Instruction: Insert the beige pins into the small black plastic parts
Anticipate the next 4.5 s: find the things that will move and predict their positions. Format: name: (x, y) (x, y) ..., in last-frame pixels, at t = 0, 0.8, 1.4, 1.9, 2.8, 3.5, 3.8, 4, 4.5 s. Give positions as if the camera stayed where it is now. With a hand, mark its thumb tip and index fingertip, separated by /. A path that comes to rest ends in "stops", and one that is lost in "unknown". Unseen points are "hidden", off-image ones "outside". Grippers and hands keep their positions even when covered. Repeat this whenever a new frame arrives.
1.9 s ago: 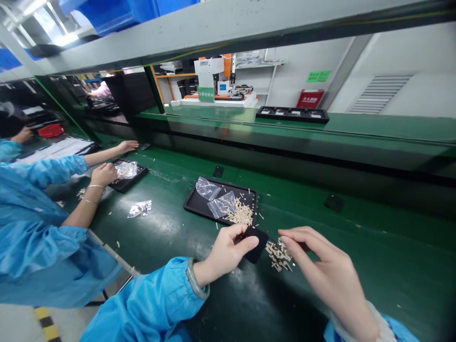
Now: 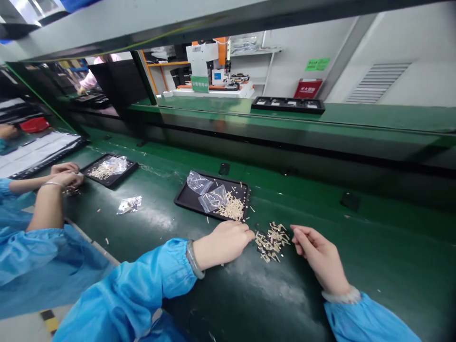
left hand: (246, 238)/(250, 242) (274, 239)/(276, 239) (269, 241)/(276, 244) (256, 230)/(261, 232) (240, 231)/(242, 234) (238, 243)/(242, 240) (237, 238)/(239, 235) (237, 239)/(239, 237) (240, 221)/(248, 224)
right hand: (294, 228)/(290, 227) (287, 229)/(282, 228) (272, 242)/(269, 250) (276, 242)/(272, 242) (253, 211)/(247, 207) (256, 218)/(244, 210) (257, 216)/(242, 207) (254, 217)/(238, 208) (247, 221)/(243, 231)

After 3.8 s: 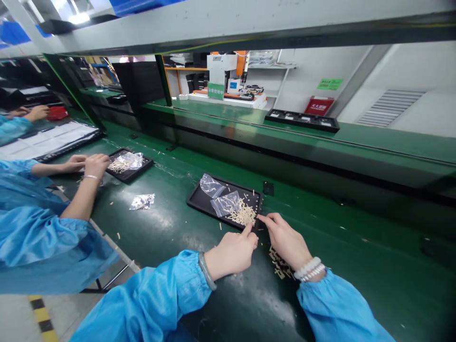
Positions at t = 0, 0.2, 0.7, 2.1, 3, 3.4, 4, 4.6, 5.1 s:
left hand: (251, 248)/(252, 246) (251, 249)/(252, 247) (260, 232)/(268, 235) (256, 228)/(259, 228) (251, 218)/(250, 223) (256, 224)/(256, 227) (255, 230)/(260, 235) (252, 223)/(254, 229) (253, 224)/(252, 231)
right hand: (272, 228)/(256, 217) (269, 228)/(252, 217) (267, 233)/(261, 243) (264, 231)/(258, 227) (265, 227)/(258, 223) (261, 230)/(256, 227) (262, 232)/(258, 232) (263, 227)/(257, 222) (259, 228)/(254, 217)

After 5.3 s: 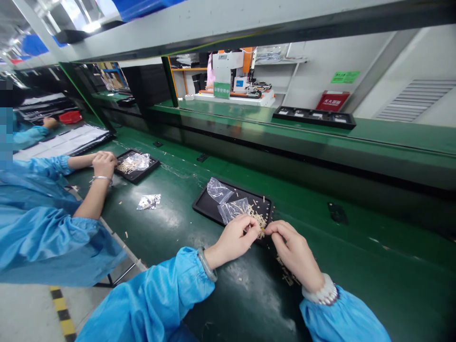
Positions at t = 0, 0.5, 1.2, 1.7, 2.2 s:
left hand: (259, 226)/(258, 234) (259, 227)/(259, 235) (264, 245)/(265, 241) (264, 245)/(264, 241) (267, 241)/(270, 242)
right hand: (271, 231)/(262, 231) (265, 229)/(259, 228) (278, 224)/(273, 224) (274, 227)/(269, 225) (285, 238)/(279, 237)

